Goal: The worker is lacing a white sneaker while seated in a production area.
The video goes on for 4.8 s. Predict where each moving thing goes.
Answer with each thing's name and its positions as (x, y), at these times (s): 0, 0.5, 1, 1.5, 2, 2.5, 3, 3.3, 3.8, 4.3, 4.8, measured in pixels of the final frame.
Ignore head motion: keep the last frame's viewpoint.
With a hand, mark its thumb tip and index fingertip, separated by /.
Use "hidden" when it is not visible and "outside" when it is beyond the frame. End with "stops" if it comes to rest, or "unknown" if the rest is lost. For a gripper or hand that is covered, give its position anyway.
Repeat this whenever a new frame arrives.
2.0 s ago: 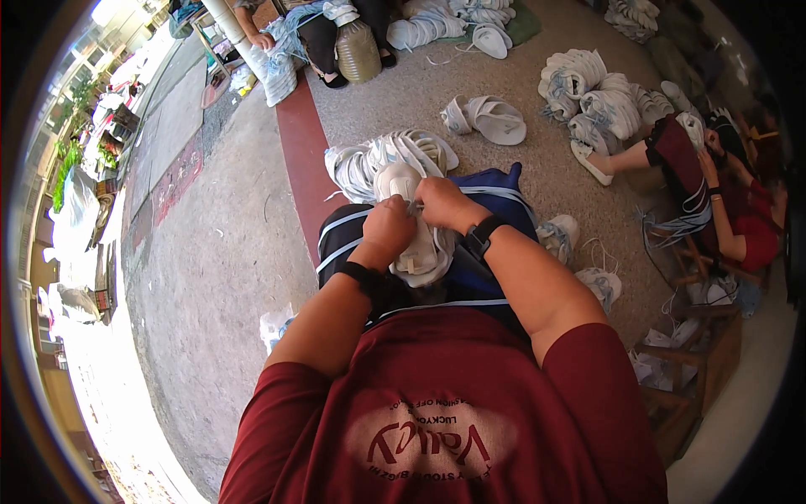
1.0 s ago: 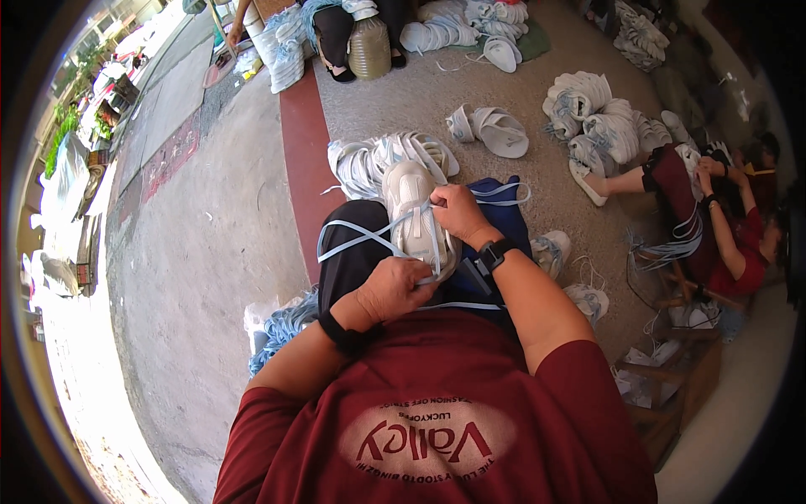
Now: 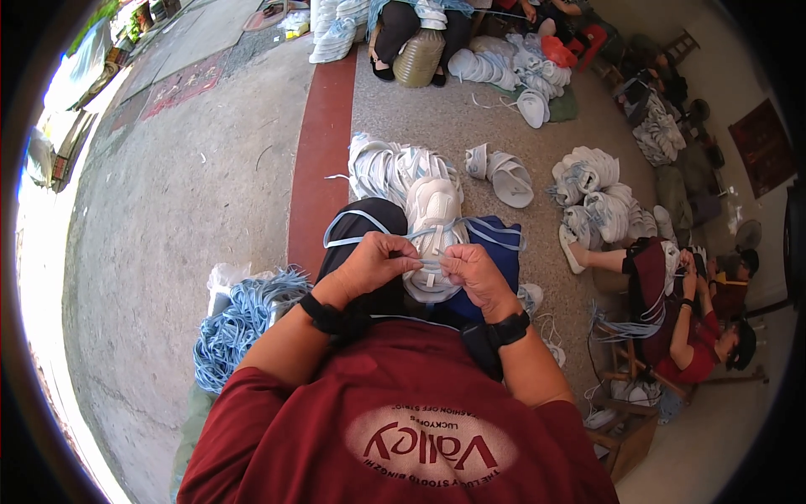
white sneaker upper: (435, 237) (433, 239) (429, 238) (434, 240) (433, 241) (432, 240) (430, 241) (430, 241) (430, 240) (432, 241) (462, 247)
light blue shoelace: (426, 232) (413, 237) (426, 225) (438, 226) (434, 225) (433, 224) (428, 231) (428, 230) (426, 232) (433, 236) (501, 267)
left hand: (416, 265)/(412, 263) (315, 203)/(319, 211) (426, 235)/(425, 236) (430, 218)/(427, 216) (422, 220)/(418, 216) (424, 238)/(419, 229) (414, 235)/(417, 232) (414, 232)/(421, 227) (411, 235)/(420, 229) (414, 237)/(417, 225) (506, 312)/(503, 307)
right hand: (441, 258)/(443, 267) (447, 229)/(449, 232) (436, 243)/(434, 233) (445, 246)/(442, 231) (440, 228)/(440, 226) (432, 225)/(438, 226) (436, 233)/(439, 230) (436, 240)/(440, 239) (432, 237)/(434, 236) (457, 320)/(468, 321) (515, 269)/(506, 254)

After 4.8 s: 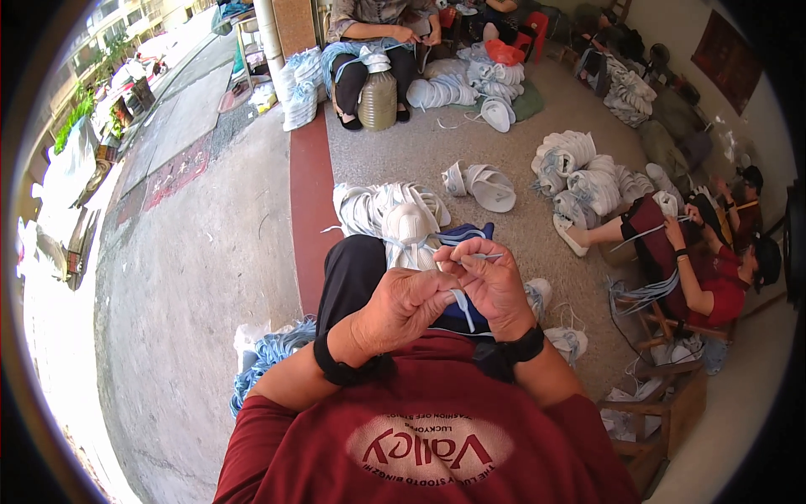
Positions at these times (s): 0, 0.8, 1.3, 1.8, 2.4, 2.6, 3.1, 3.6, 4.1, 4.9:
light blue shoelace: (447, 258) (440, 245) (437, 239) (483, 198) (402, 312) (413, 274) (405, 274) (391, 280) (391, 282) (399, 289)
left hand: (456, 294)/(457, 292) (429, 265)/(428, 264) (416, 274)/(414, 263) (410, 269)/(409, 250) (449, 310)/(423, 309) (447, 311)/(424, 312) (444, 302)/(422, 310) (448, 304)/(428, 309) (451, 306)/(429, 308) (467, 327)/(443, 337)
right hand: (464, 257)/(455, 247) (442, 257)/(424, 250) (464, 193)/(453, 206) outside (418, 238)/(402, 225) (438, 241)/(432, 233) (423, 252)/(428, 252) (407, 238)/(409, 229) (404, 245)/(408, 244) (407, 230)/(409, 234)

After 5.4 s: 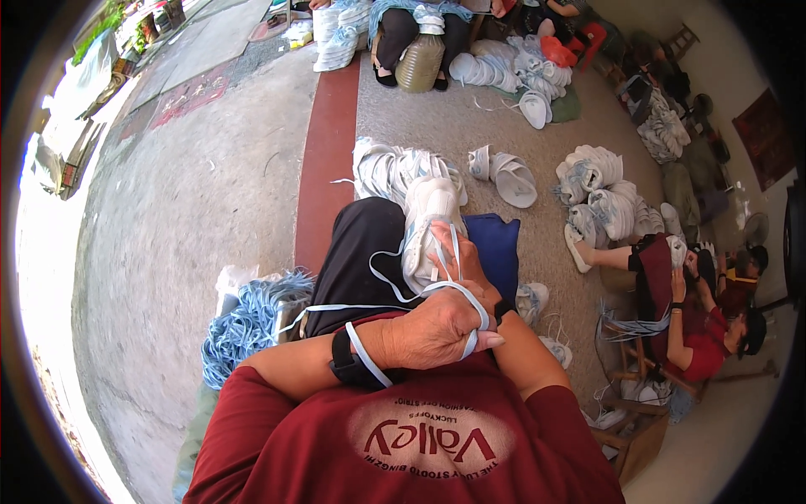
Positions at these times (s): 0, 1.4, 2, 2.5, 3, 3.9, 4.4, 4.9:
light blue shoelace: (431, 285) (439, 239) (431, 226) (434, 229) (434, 221) (434, 228) (441, 219) (438, 219)
left hand: (496, 342)/(481, 338) (406, 252)/(414, 238) (220, 291)/(221, 291) (171, 341)/(169, 343) (257, 269)/(256, 280) (409, 241)/(402, 243) (434, 244)/(430, 239) (434, 243)/(427, 239)
right hand: (432, 251)/(432, 232) (462, 254)/(459, 245) (579, 324)/(578, 327) (602, 307)/(603, 306) (564, 341)/(563, 348) (454, 233)/(456, 240) (458, 224)/(459, 233) (448, 227)/(457, 231)

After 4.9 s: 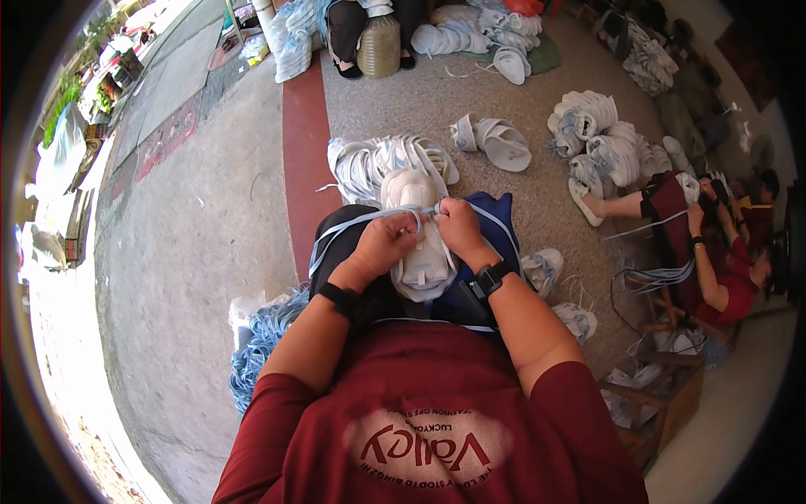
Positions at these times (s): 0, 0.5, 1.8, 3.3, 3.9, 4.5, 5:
light blue shoelace: (422, 212) (421, 225) (403, 219) (405, 220) (432, 222) (418, 223) (421, 223)
left hand: (420, 239)/(413, 237) (427, 251)/(423, 245) (364, 230)/(362, 241) (401, 234)/(399, 230) (425, 235)/(416, 234) (204, 307)/(202, 302) (383, 218)/(373, 215)
right hand: (436, 217)/(446, 219) (437, 231)/(438, 228) (420, 231)/(419, 229) (413, 229)/(416, 230) (484, 236)/(479, 252) (651, 300)/(649, 308) (456, 212)/(457, 216)

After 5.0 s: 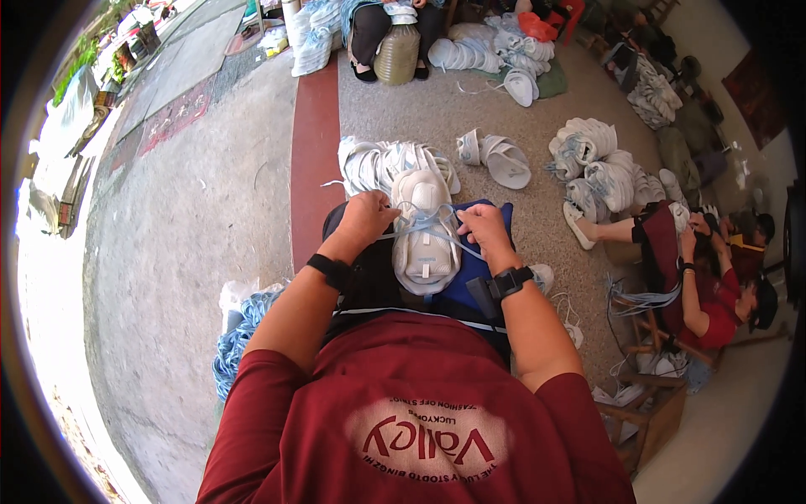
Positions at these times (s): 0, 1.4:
left hand: (391, 213)/(381, 209) (404, 227)/(399, 229)
right hand: (460, 215)/(461, 219) (446, 228)/(458, 239)

